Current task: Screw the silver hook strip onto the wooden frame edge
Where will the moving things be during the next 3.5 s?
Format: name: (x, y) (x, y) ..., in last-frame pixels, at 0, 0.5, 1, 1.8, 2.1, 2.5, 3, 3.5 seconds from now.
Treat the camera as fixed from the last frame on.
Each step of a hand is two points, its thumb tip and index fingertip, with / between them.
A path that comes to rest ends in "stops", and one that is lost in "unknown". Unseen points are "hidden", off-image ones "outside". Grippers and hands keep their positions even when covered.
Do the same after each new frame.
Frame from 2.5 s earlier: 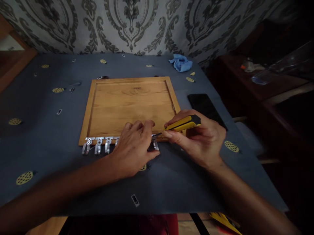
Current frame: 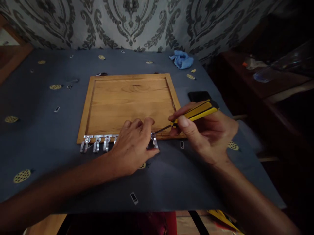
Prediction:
yellow and black screwdriver: (185, 117) (180, 120) (177, 123) (161, 109) (151, 108) stops
right hand: (175, 117)/(175, 118) (167, 122)/(167, 123) (160, 127)/(168, 129) (166, 103)/(166, 110) (164, 109)/(160, 118) (160, 140)/(152, 134) (158, 147)/(154, 133) (158, 145)/(153, 133)

